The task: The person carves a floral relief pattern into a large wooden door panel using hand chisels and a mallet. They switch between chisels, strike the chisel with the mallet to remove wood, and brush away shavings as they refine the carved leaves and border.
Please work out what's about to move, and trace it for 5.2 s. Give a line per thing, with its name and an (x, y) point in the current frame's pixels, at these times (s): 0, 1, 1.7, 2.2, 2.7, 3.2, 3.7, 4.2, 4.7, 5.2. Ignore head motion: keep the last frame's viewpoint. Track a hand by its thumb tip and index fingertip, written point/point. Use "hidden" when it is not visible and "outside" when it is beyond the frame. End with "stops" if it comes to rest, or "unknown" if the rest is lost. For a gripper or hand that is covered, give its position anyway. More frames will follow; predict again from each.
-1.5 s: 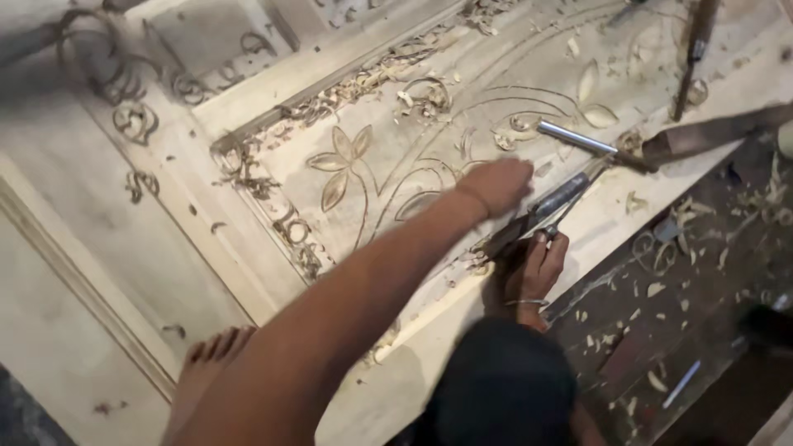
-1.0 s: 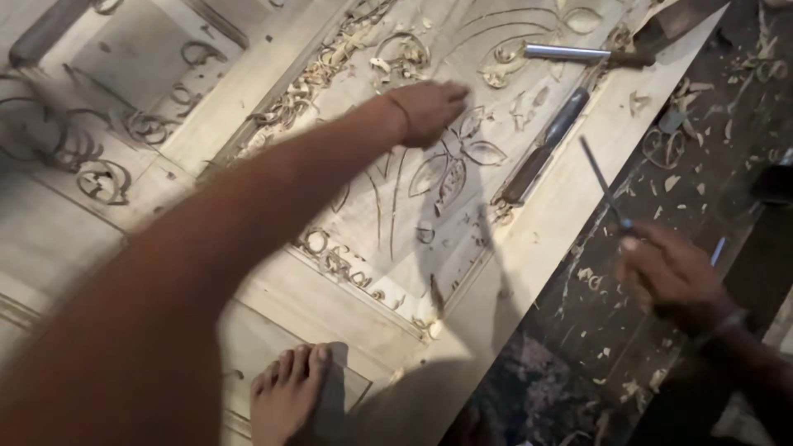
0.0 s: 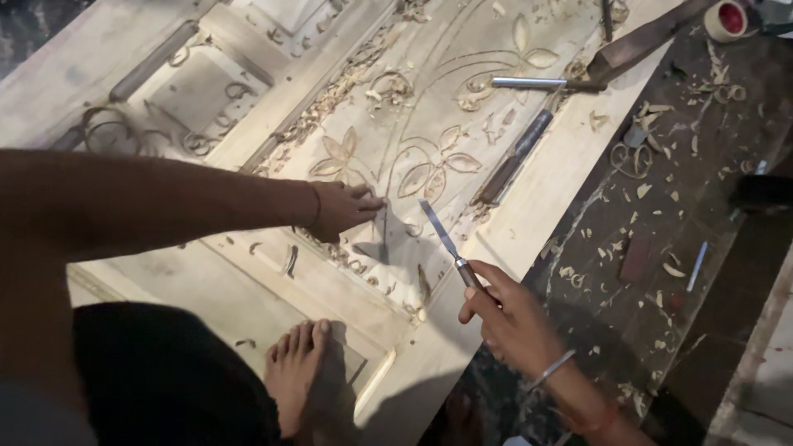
narrow flat chisel with dark wooden handle and metal ferrule: (461, 264) (417, 329) (428, 329) (432, 333) (424, 340) (420, 335) (420, 322) (421, 319) (422, 286) (427, 293)
left hand: (333, 243)/(374, 214) (405, 288)/(409, 304) (406, 291)/(415, 305) (403, 290)/(416, 305) (401, 292)/(410, 307) (400, 283)/(407, 298) (406, 271)/(405, 291) (408, 265)/(403, 289) (411, 237)/(408, 259) (414, 257)/(418, 278)
right hand: (466, 295)/(464, 266) (427, 355)/(426, 331) (443, 349)/(432, 325) (449, 357)/(440, 335) (436, 369)/(435, 342) (433, 368)/(433, 344) (434, 350)/(433, 328) (432, 345)/(431, 322) (434, 316)/(436, 294) (436, 318)/(434, 286)

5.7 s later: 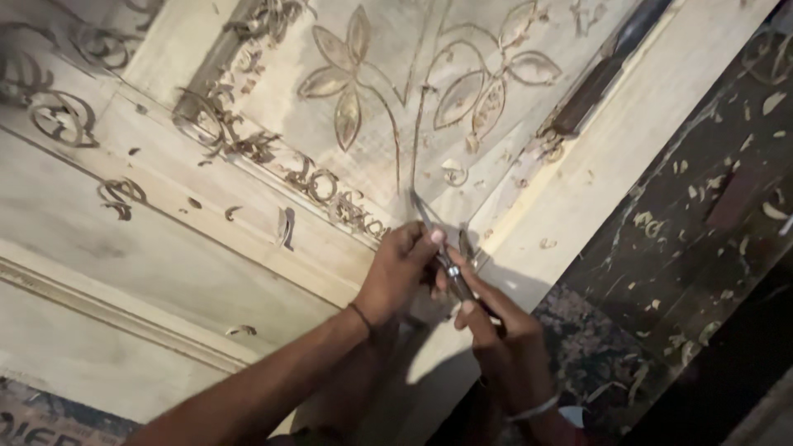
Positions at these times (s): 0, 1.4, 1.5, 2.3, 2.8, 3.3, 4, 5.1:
narrow flat chisel with dark wooden handle and metal ferrule: (454, 271) (447, 245) (447, 237) (450, 241) (452, 208) (454, 170) (454, 195) (458, 163)
left hand: (440, 236)/(447, 255) (434, 197)/(441, 212) (434, 195)/(441, 215) (441, 191)/(451, 205) (436, 164)/(452, 184) (443, 129)/(450, 159) (441, 150)/(450, 176) (450, 115)/(456, 140)
right hand: (468, 307)/(463, 263) (457, 273)/(460, 230) (456, 273)/(461, 231) (463, 264)/(465, 221) (459, 249)/(462, 212) (459, 216)/(465, 172) (461, 234)/(464, 192) (458, 203)/(464, 164)

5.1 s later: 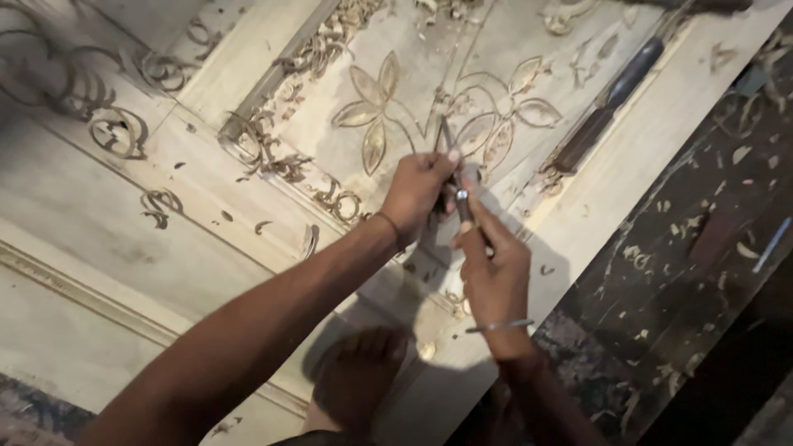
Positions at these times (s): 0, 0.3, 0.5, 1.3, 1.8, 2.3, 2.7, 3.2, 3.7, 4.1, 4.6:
narrow flat chisel with dark wooden handle and metal ferrule: (461, 196) (456, 195) (457, 184) (448, 260) (448, 233) (454, 208) (454, 226) (455, 212) (464, 206) (460, 216) (456, 286)
left hand: (455, 153)/(459, 175) (451, 151)/(454, 179) (447, 152)/(451, 181) (448, 228)/(450, 247) (443, 206)/(452, 221) (449, 184)/(458, 205) (452, 194)/(457, 216) (449, 185)/(456, 204) (458, 188)/(456, 207) (456, 190)/(458, 209) (445, 233)/(449, 247)
right hand: (461, 233)/(467, 197) (456, 228)/(464, 195) (456, 225)/(464, 190) (458, 288)/(463, 251) (455, 270)/(458, 235) (460, 247)/(465, 212) (463, 252)/(466, 221) (462, 241)/(467, 208) (472, 238)/(472, 212) (461, 248)/(465, 219) (462, 315)/(465, 281)

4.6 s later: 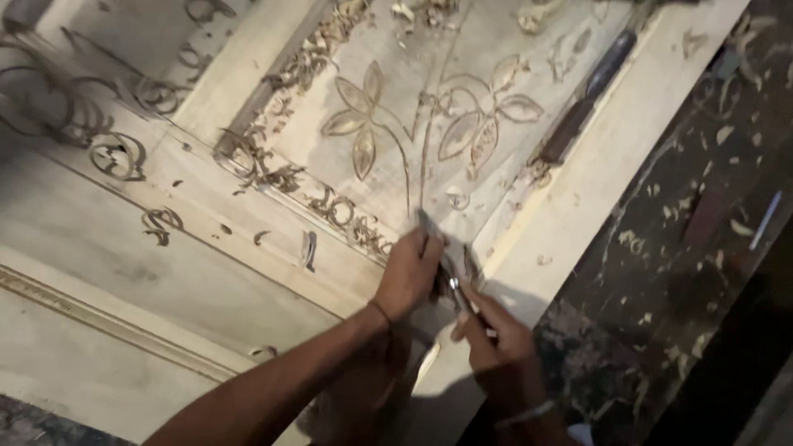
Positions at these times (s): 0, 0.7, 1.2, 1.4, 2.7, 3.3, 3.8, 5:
narrow flat chisel with dark wooden handle and metal ferrule: (454, 284) (446, 277) (448, 261) (447, 261) (452, 262) (449, 249) (451, 235) (452, 209)
left hand: (439, 233)/(444, 246) (433, 226)/(439, 239) (430, 217)/(440, 228) (433, 209)/(442, 223) (438, 207)/(447, 222) (438, 192)/(452, 208) (436, 183)/(446, 200) (441, 160)/(451, 175)
right hand: (461, 312)/(462, 279) (458, 314)/(457, 280) (458, 296)/(463, 263) (457, 294)/(460, 258) (463, 297)/(465, 258) (460, 278)/(461, 243) (459, 271)/(460, 239) (456, 239)/(459, 200)

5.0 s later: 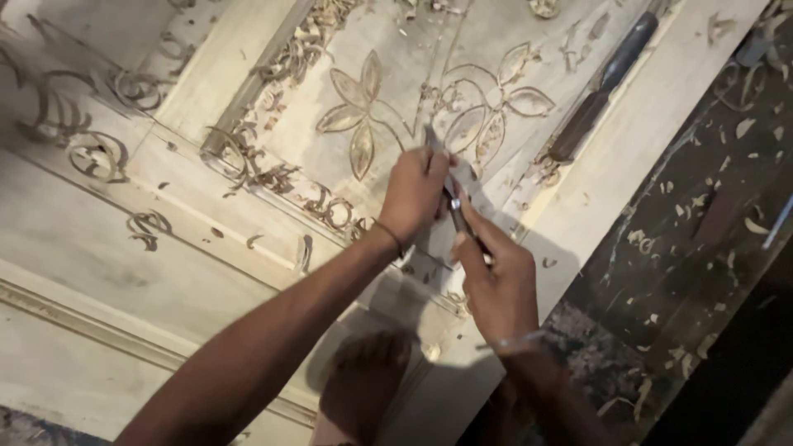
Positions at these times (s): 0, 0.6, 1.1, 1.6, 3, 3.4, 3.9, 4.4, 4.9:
narrow flat chisel with dark wooden handle and metal ferrule: (455, 204) (451, 190) (454, 243) (452, 230) (494, 232) (553, 179) (343, 15) (241, 65) (321, 89)
left hand: (444, 152)/(454, 169) (447, 134)/(459, 150) (451, 211)/(456, 229) (450, 208)/(457, 220) (462, 237)/(462, 229) (535, 211)/(549, 196) (374, 6)/(375, 25) (214, 22)/(209, 21) (287, 83)/(292, 73)
right hand: (459, 238)/(462, 196) (455, 227)/(462, 194) (463, 279)/(465, 237) (463, 269)/(463, 230) (588, 243)/(586, 227) (644, 78)/(653, 59) outside (162, 37)/(167, 26) (424, 286)/(432, 272)

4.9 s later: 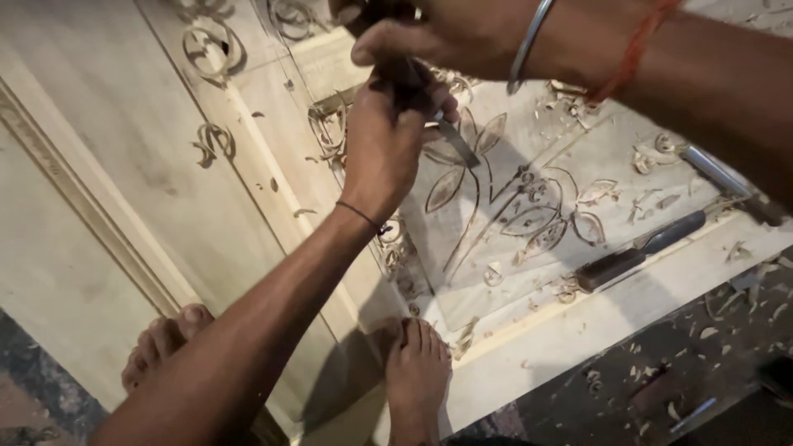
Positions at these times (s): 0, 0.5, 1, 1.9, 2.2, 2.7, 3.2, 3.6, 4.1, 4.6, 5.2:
narrow flat chisel with dark wooden handle and metal ferrule: (431, 111) (504, 74) (529, 79) (554, 94) (565, 88) (559, 85) (517, 77) (494, 73) (485, 74) (491, 73) (463, 77)
left hand: (422, 98)/(432, 93) (542, 39)/(528, 41) (570, 55)/(544, 57) (591, 69)/(574, 76) (584, 71)/(577, 82) (590, 66)/(575, 74) (553, 41)/(541, 63) (526, 34)/(509, 65) (515, 31)/(505, 56) (516, 35)/(504, 46) (465, 51)/(463, 47)
right hand: (401, 324)/(412, 315) (402, 343)/(419, 320) (395, 344)/(403, 334) (384, 337)/(389, 336) (380, 341)/(384, 339) (384, 337)/(389, 336) (386, 341)/(394, 340) (389, 344)/(400, 334) (394, 352)/(407, 329) (395, 342)/(406, 328) (405, 348)/(413, 325)

